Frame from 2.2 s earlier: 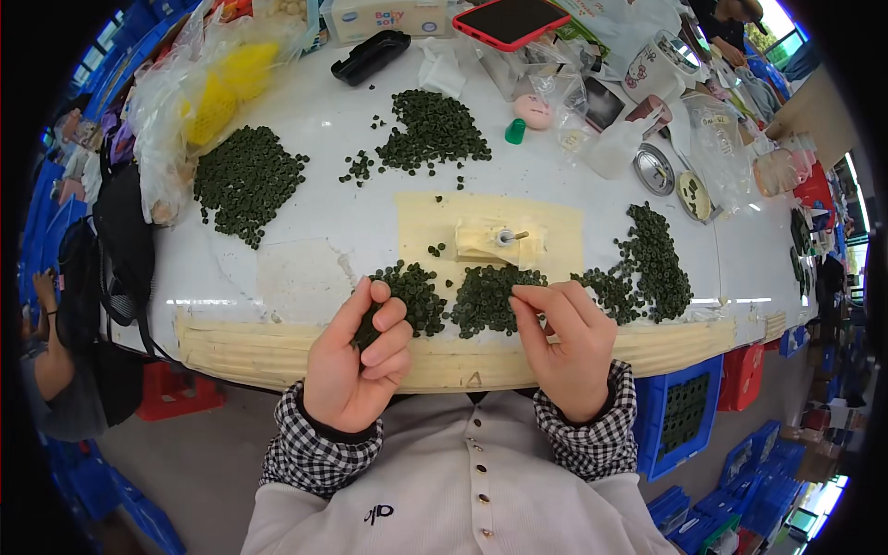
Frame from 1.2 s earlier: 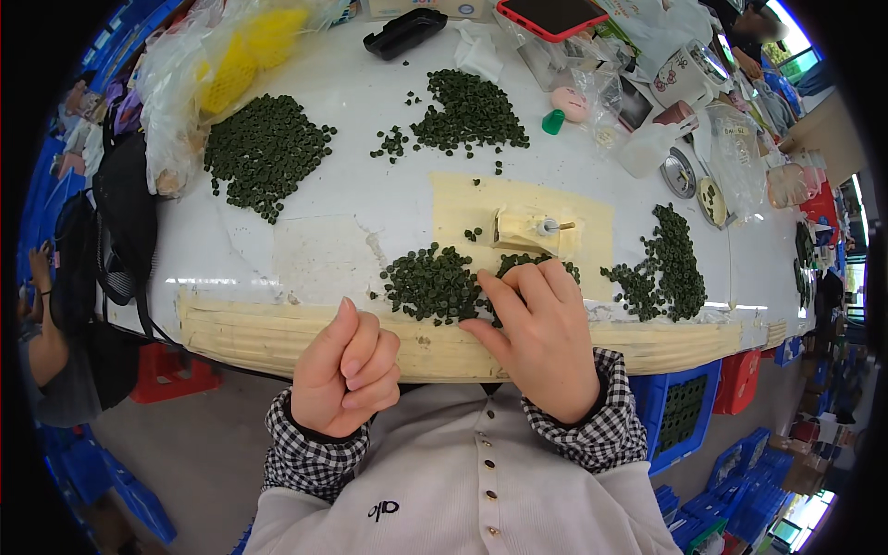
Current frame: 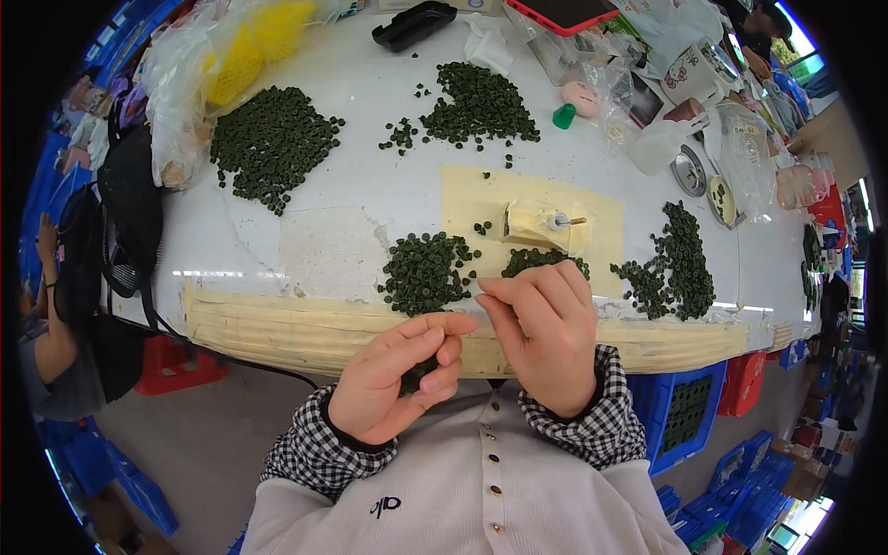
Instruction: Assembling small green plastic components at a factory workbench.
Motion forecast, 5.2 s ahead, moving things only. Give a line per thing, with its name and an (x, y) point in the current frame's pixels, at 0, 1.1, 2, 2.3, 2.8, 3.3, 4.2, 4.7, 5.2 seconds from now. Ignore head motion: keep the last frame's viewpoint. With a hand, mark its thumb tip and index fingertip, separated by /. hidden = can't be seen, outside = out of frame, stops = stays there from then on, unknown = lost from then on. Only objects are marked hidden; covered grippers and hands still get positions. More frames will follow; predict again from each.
handful of small green plastic parts: (418, 373) hidden (489, 351) (483, 340) (469, 328) (467, 325) (471, 332) (477, 329) (485, 333)
small green plastic cap: hidden (544, 328) (545, 334) (541, 336) (518, 325) (514, 321) (523, 324) (529, 321) (537, 324)
left hand: (431, 320)/(468, 330) (517, 315)/(537, 314) (507, 309)/(537, 315) (526, 341)/(535, 326) (506, 327)/(518, 324) (501, 321)/(514, 317) (506, 324)/(521, 320) (512, 322)/(528, 317) (519, 322)/(528, 331)
right hand: (492, 302)/(496, 288) (552, 334)/(560, 325) (553, 339)/(565, 332) (551, 336)/(563, 333) (590, 318)/(601, 315) (564, 317)/(573, 310) (566, 323)/(571, 310) (552, 335)/(552, 313) (541, 336)/(549, 322)

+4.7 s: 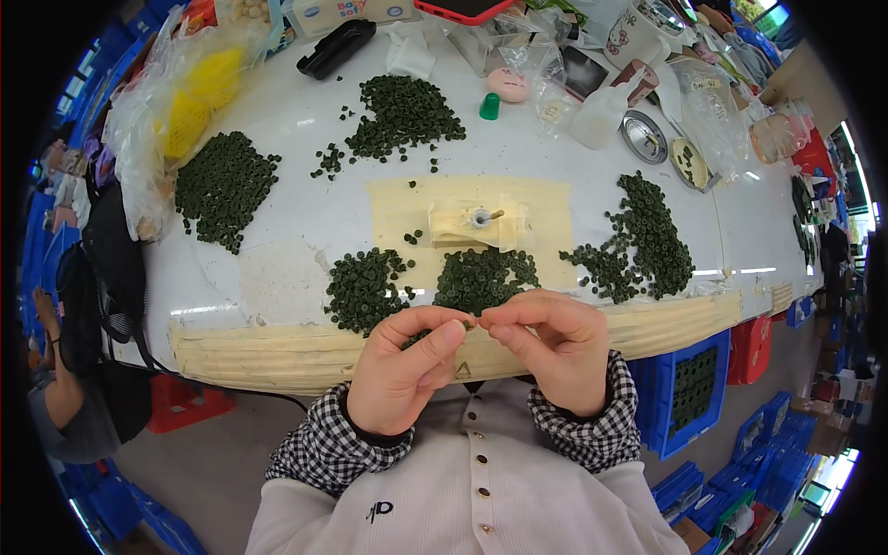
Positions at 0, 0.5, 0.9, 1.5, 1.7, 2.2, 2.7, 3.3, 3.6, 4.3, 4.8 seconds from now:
handful of small green plastic parts: (415, 339) (423, 341) (425, 344) (427, 348) (423, 353) (421, 354) (412, 361) (369, 353) (426, 354) (442, 356) (405, 336)
small green plastic cap: (468, 325) (476, 326) (476, 322) (483, 339) (482, 335) (475, 339) (466, 345) hidden hidden hidden hidden
left hand: (449, 328)/(467, 321) (456, 327)/(468, 334) (452, 313)/(462, 334) (466, 331)/(470, 353) (469, 339)/(476, 347) (464, 349)/(471, 346) (456, 356)/(461, 346) (364, 308)/(397, 310) (428, 306)/(470, 302) (454, 308)/(490, 302) (440, 331)/(459, 318)
right hand: (496, 335)/(491, 313) (484, 338)/(488, 323) (485, 331)/(491, 319) (487, 348)/(493, 333) (494, 336)/(497, 322) (495, 340)/(494, 334) (479, 347)/(478, 334) (489, 326)/(490, 306) (488, 337)/(483, 320) (490, 320)/(493, 303) (513, 326)/(519, 313)

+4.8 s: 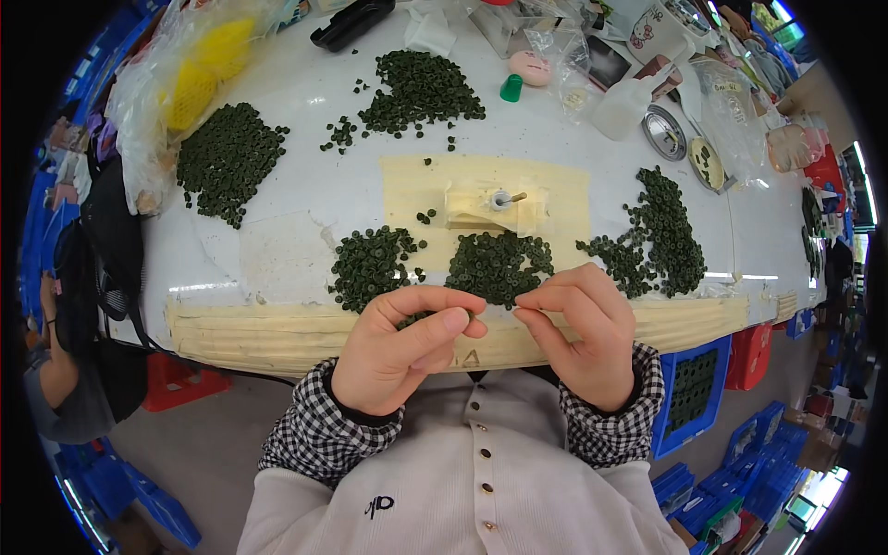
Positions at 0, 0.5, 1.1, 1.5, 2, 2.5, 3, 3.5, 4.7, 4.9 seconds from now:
handful of small green plastic parts: (413, 321) (401, 316) (426, 325) (424, 325) (439, 333) (431, 334) (432, 335) (430, 339) (364, 334) (359, 328)
small green plastic cap: (470, 316) (451, 304) (484, 316) (480, 314) (498, 340) (493, 337) (494, 333) (492, 331) hidden hidden
left hand: (450, 317)/(471, 304) (430, 307)/(450, 291) (464, 313)/(483, 309) (460, 306)/(478, 313) (479, 335)/(488, 338) (478, 335)/(486, 335) (477, 338)/(486, 332) (478, 336)/(484, 328) (356, 289)/(394, 287) (361, 295)/(402, 305)
right hand: (526, 315)/(533, 301) (515, 301)/(522, 292) (494, 315)/(507, 307) (495, 328)/(494, 322) (506, 343)/(515, 332) (507, 334)/(507, 325) (509, 334)/(507, 321) (509, 334)/(505, 320) (447, 297)/(446, 283) (496, 304)/(500, 294)

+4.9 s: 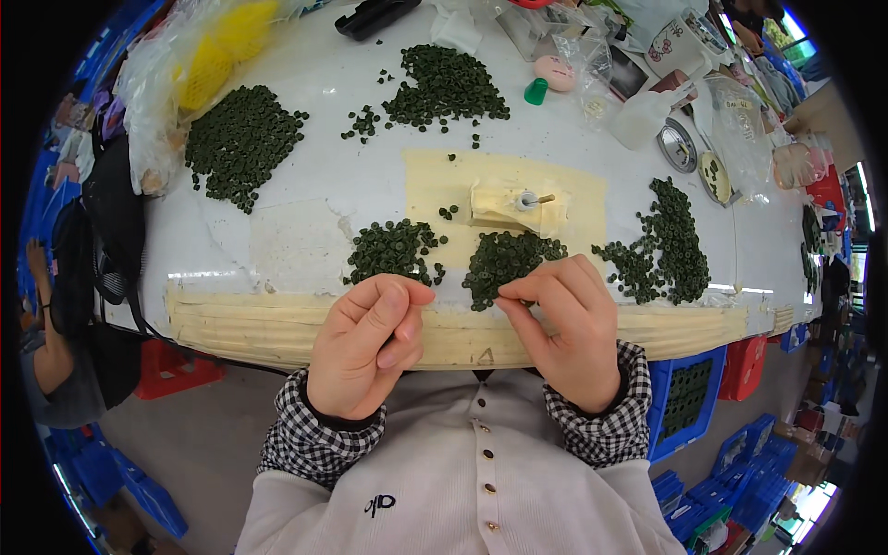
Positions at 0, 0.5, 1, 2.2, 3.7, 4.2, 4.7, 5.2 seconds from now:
handful of small green plastic parts: (378, 321) (367, 303) (365, 309) (418, 318) (446, 320) (460, 329) (448, 333) (448, 336)
small green plastic cap: hidden hidden hidden (476, 306) (505, 306) (518, 330) stops
left hand: (383, 287)/(424, 299) (390, 292)/(408, 284) (398, 302)/(409, 277) (456, 305)/(481, 288) (485, 304)/(502, 300) (496, 319)/(509, 325) (494, 327)/(505, 330) (496, 328)/(506, 332)
right hand: (514, 303)/(520, 293) (503, 311)/(503, 299) (521, 316)/(514, 300) (528, 304)/(526, 286) (524, 325)/(529, 311) (527, 332)/(533, 315) (516, 332)/(529, 312) (519, 329)/(528, 317)

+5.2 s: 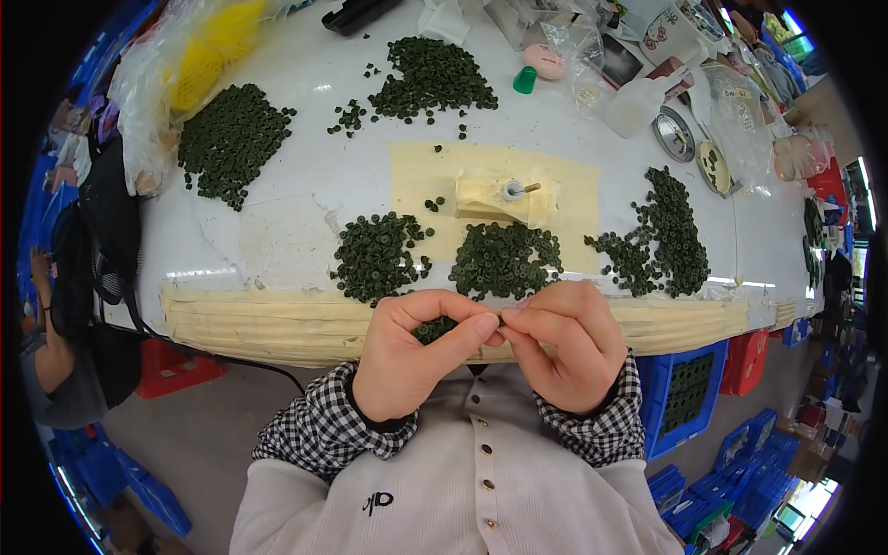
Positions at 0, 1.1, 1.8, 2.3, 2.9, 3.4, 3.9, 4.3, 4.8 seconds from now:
handful of small green plastic parts: (434, 330) hidden (388, 325) (398, 322) (411, 317) (416, 321) stops
left hand: (483, 323)/(494, 326) (410, 284)/(429, 289) (381, 276)/(423, 268) (427, 296)/(464, 289) (441, 306)/(469, 299) (444, 317)/(464, 306) (453, 314)/(475, 295) (463, 314)/(489, 302) (463, 308)/(485, 303)
right hand: (507, 324)/(515, 311) (521, 303)/(524, 281) (492, 291)/(495, 281) (519, 303)/(517, 291) (515, 321)/(517, 303) (512, 325)/(513, 307) (511, 322)/(518, 314) (506, 318)/(515, 310) (506, 330)/(504, 312)

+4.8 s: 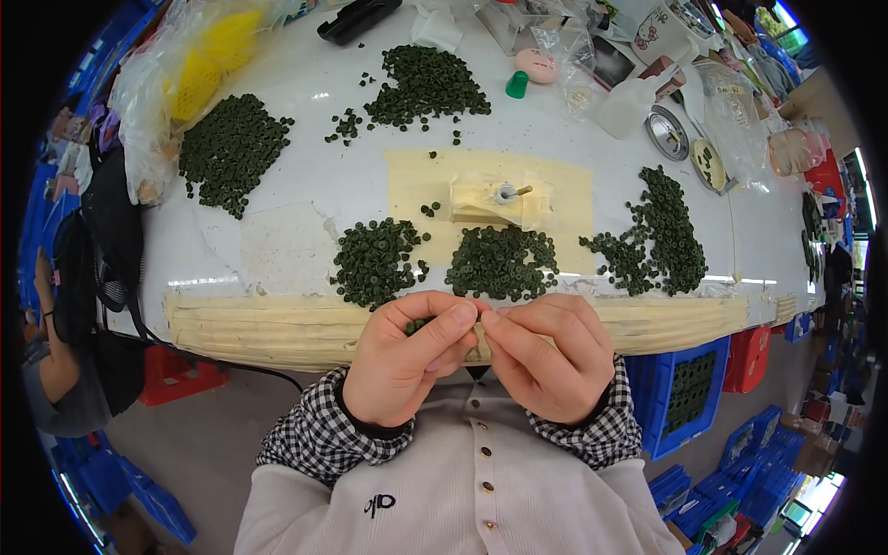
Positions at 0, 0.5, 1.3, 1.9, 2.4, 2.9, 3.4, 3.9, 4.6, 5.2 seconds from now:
handful of small green plastic parts: (418, 327) (439, 331) (430, 343) (429, 339) (429, 337) (429, 337) (429, 340) (428, 330) (343, 312) (274, 311)
small green plastic cap: (479, 316) (496, 338) (494, 339) (492, 335) (491, 334) (489, 329) (492, 330) (487, 321) hidden hidden
left hand: (459, 310)/(481, 305) (476, 326)/(493, 327) (480, 340)/(492, 336) (477, 343)/(483, 340) (480, 344)/(484, 334) (482, 339)/(485, 331) (479, 341)/(482, 332) (474, 329)/(477, 323) (337, 263)/(360, 258) (265, 274)/(285, 257)
right hand: (502, 331)/(499, 313) (502, 345)/(510, 334) (497, 342)/(511, 329) (501, 338)/(506, 325) (502, 337)/(504, 325) (507, 333)/(503, 322) (505, 336)/(502, 321) (504, 329)/(497, 311) outside (432, 365)/(403, 332)

